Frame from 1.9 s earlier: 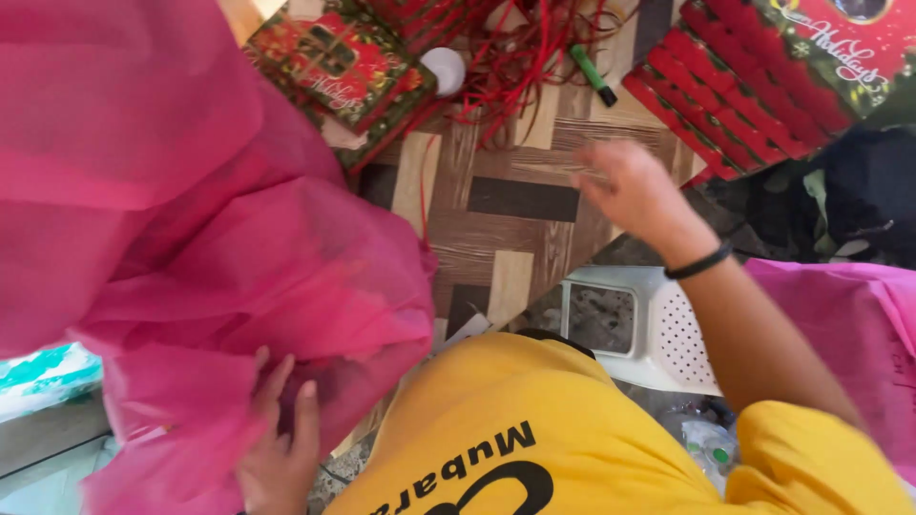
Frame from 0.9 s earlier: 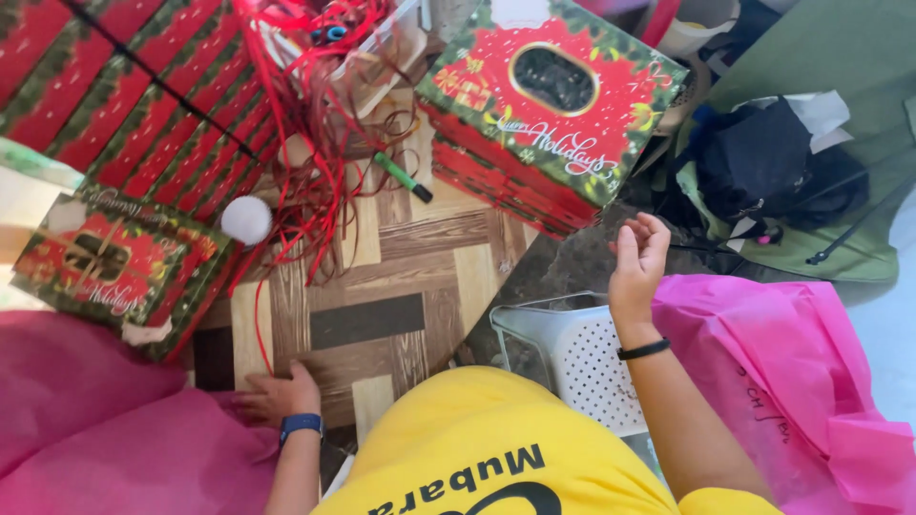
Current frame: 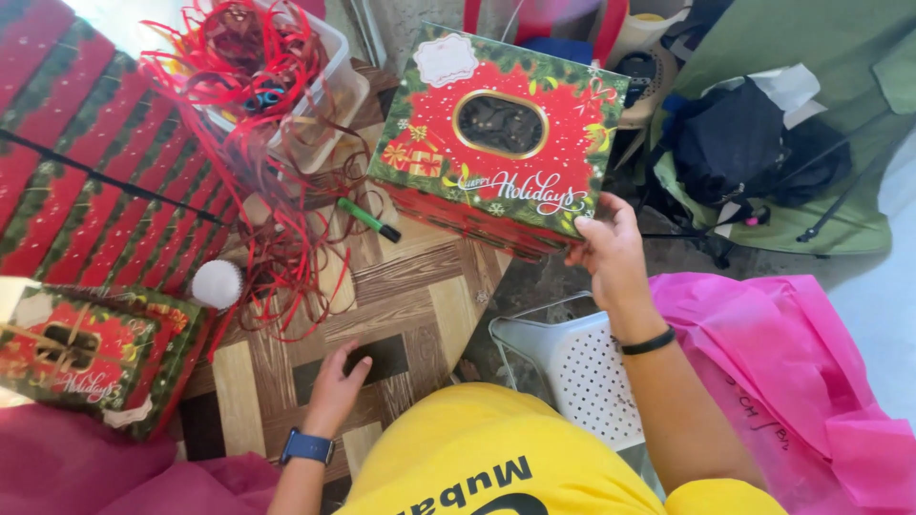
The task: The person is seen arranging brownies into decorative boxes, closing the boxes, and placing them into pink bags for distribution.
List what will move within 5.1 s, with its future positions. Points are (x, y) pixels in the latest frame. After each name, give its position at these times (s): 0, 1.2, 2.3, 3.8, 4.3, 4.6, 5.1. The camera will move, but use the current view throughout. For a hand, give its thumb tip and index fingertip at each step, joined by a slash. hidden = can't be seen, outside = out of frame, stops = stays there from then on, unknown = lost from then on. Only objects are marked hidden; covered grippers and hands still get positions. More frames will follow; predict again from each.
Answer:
red holiday box lid with oval window: (499, 129) (353, 386) (315, 400) (527, 144) (510, 153) (538, 140) (546, 141)
box tray of dark brownies: (494, 164) (361, 400) (329, 413) (333, 404) (323, 410) stops
left hand: (368, 359)/(359, 341) (333, 429)/(331, 423) (270, 459)/(275, 456) (317, 453)/(310, 432) (415, 440)/(373, 426) (413, 438)/(374, 420) (410, 437)/(369, 416)
right hand: (582, 220)/(597, 200) (424, 452)/(428, 427) (425, 418)/(392, 358) (557, 235)/(526, 265) (552, 269)/(520, 295) (573, 249)/(544, 275) (568, 247)/(547, 280)

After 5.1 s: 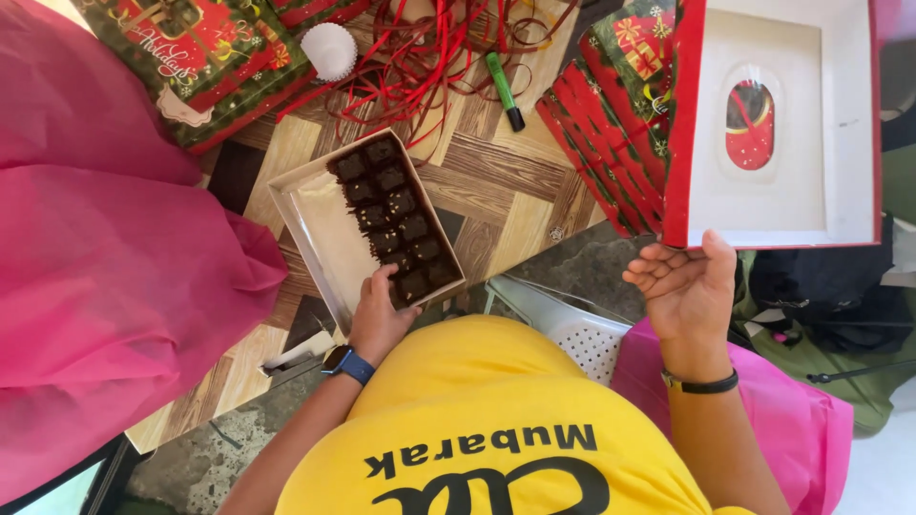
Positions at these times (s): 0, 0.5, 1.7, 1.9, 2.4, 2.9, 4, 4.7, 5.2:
red holiday box lid with oval window: (766, 122) (546, 162) (734, 107) (726, 113) stops
dark brownie in paper cup: (412, 286) (410, 289) (387, 292) (404, 286) (472, 248) (483, 237) (485, 245) stops
dark brownie with sprinkles: (398, 263) (398, 263) (398, 263) (398, 263) (392, 269) (394, 272) (467, 219) stops
dark brownie with sprinkles: (384, 242) (384, 242) (384, 242) (384, 242) (384, 242) (384, 242) (378, 248) (381, 255) (457, 179)
left hand: (419, 309)/(394, 268) (415, 308)/(398, 281) (389, 309)/(366, 281) (407, 308)/(386, 275) (408, 285)/(388, 256) (402, 286)/(369, 248) (392, 277)/(358, 228) (401, 258)/(360, 223) (468, 194)/(445, 164)
right hand: (717, 233)/(669, 250) (571, 303)/(561, 301) (711, 231)/(637, 234) (579, 276)/(577, 233) (472, 274)/(467, 232) (498, 257)/(488, 209) (511, 260)/(510, 206) stops

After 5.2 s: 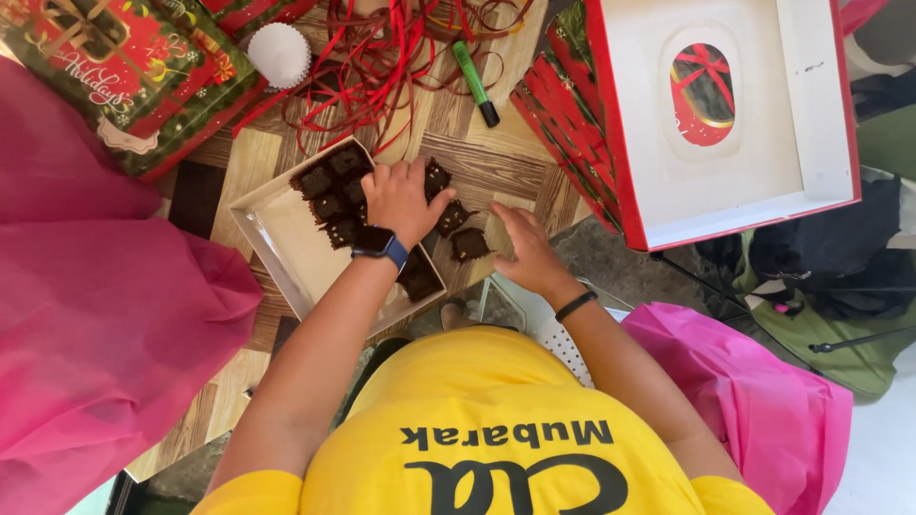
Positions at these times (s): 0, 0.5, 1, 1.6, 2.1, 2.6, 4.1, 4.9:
dark brownie with sprinkles: (452, 217) (452, 217) (452, 217) (452, 217) (452, 217) (452, 217) (452, 217) (484, 210)
dark brownie with sprinkles: (434, 177) (433, 181) (433, 181) (433, 181) (433, 181) (433, 181) (433, 181) (460, 199)
dark brownie with sprinkles: (342, 232) (340, 230) (342, 242) (419, 135) (419, 148) stops
dark brownie in paper cup: (328, 207) (328, 207) (328, 207) (328, 207) (325, 205) (335, 211) (440, 143) (434, 141)
left hand: (446, 193)/(419, 163) (361, 264)/(315, 219) (360, 257)/(306, 221) (425, 157)/(401, 118) (347, 233)/(306, 195) (349, 228)/(298, 185) (423, 159)/(447, 122) (444, 221)/(455, 176)
right hand: (499, 255)/(495, 201) (499, 256)/(494, 202) (499, 257)/(493, 201) (501, 257)/(496, 202) (502, 255)/(495, 202) (503, 256)/(495, 201) (475, 252)/(490, 200) (468, 249)/(484, 211)

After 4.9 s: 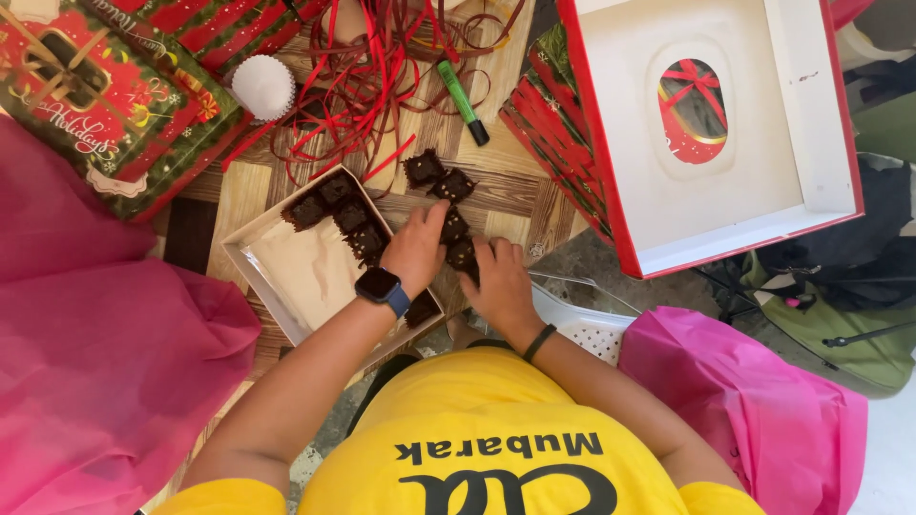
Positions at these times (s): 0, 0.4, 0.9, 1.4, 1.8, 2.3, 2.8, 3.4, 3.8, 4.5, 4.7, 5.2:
dark brownie in paper cup: (462, 256) hidden hidden hidden (513, 260) (520, 255) stops
dark brownie with sprinkles: (475, 237) (493, 232) (513, 228) (514, 232) (503, 237) stops
dark brownie with sprinkles: (452, 225) (474, 209) (493, 209) (496, 212) (485, 213) stops
dark brownie with sprinkles: (454, 186) (454, 185) (471, 193) (479, 194) (469, 190) stops
dark brownie in paper cup: (422, 169) (434, 164) (451, 167) (466, 170) (455, 168) stops
dark brownie in paper cup: (306, 210) (306, 210) (306, 210) (306, 210) (306, 210) (315, 214) (398, 139) (427, 147) stops
small holiday box with gold ribbon: (72, 74) (72, 74) (72, 74) (72, 74) (72, 74) (72, 74) (72, 74) (72, 74) (67, 70) (152, 137) (200, 197) (294, 241)
red and green holiday box lid with white label: (132, 114) (132, 114) (132, 114) (132, 114) (132, 114) (132, 114) (132, 114) (132, 114) (116, 97) (177, 165) (218, 219) (283, 268)
box tray of walnut brownies: hidden hidden hidden hidden hidden hidden hidden hidden (157, 161) (236, 240) (265, 301) (279, 309)
left hand: (438, 248)/(446, 203) (431, 180)/(455, 159) (446, 188)/(472, 173) (455, 180)/(484, 162) (345, 227)/(316, 192) (330, 232)/(293, 208) (406, 167)/(374, 119) (107, 155)/(113, 194) (68, 170)/(138, 186) (163, 254)/(181, 263) (196, 317)/(215, 323) (261, 368)/(251, 374)
right hand: (463, 275)/(477, 236) (488, 253)/(510, 212) (509, 246)/(528, 207) (510, 248)/(529, 210) (511, 226)/(538, 207) (532, 208)/(547, 200) (518, 218)/(545, 201) (522, 220)/(543, 199) (519, 222)/(544, 202) (459, 223)/(459, 204) (332, 244)/(336, 213) (301, 315)/(332, 280)

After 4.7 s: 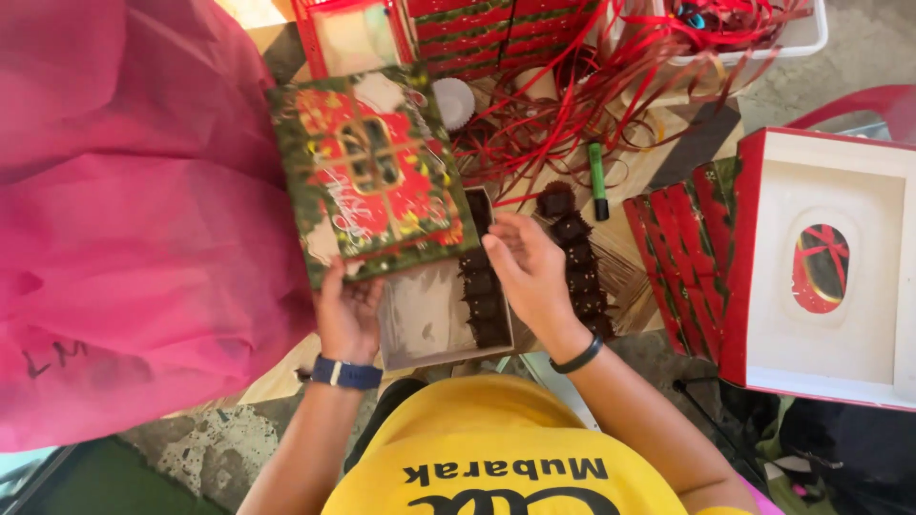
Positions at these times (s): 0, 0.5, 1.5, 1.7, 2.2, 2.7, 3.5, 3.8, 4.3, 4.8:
small holiday box with gold ribbon: (369, 160) (425, 227) (364, 68) (364, 68) (364, 68) (364, 68) (364, 68) (364, 68) (364, 68) hidden
red and green holiday box lid with white label: (375, 183) (406, 245) (419, 277) (432, 258) (463, 297) (53, 410) outside outside (293, 174) (318, 182)
box tray of walnut brownies: (389, 265) (407, 275) (420, 282) (432, 265) (454, 310) (49, 419) (90, 344) (28, 444) (76, 384) (86, 376)
left hand: (337, 252)/(339, 265) (363, 319)/(350, 320) (348, 353)/(338, 340) (346, 342)/(338, 318) (280, 412)/(300, 341) outside outside outside outside outside
right hand: (490, 240)/(500, 218) (435, 287)/(461, 271) (416, 104)/(423, 91) (549, 168)/(561, 151) (544, 382)/(577, 303) (156, 427)/(193, 328) outside outside (312, 238)/(269, 172) (250, 240)/(254, 223)

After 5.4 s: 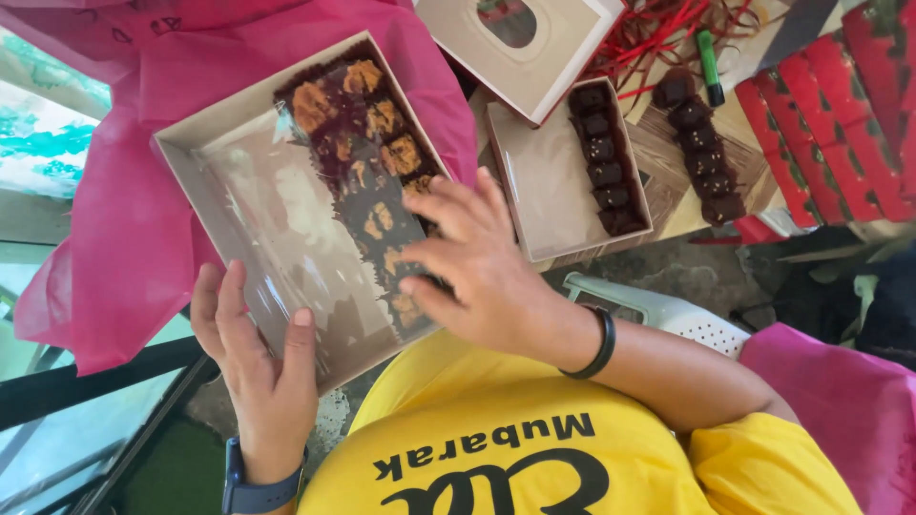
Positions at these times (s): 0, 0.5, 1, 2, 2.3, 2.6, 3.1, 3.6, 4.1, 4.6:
clear plastic sheet: (329, 229) (327, 233) (324, 244) (277, 242) (274, 234) stops
walnut-topped brownie: (408, 308) (408, 308) (408, 308) hidden hidden hidden (405, 301) (575, 204) (582, 216) (593, 237)
left hand: (300, 313)/(237, 264) (319, 300)/(274, 251) (320, 298)/(278, 250) (343, 305)/(305, 249) (320, 310)/(324, 254) (320, 308)/(325, 257) (324, 309)/(324, 257) (329, 307)/(326, 255) (324, 309)/(324, 255) (316, 309)/(326, 258)
right hand: (404, 285)/(404, 265) (413, 295)/(407, 229) (417, 265)/(398, 235) (385, 344)/(394, 325) (387, 343)/(396, 327) (413, 350)/(404, 320) (404, 327)/(405, 327) (561, 213)/(560, 200) (556, 208)/(554, 199) (392, 292)/(395, 295)

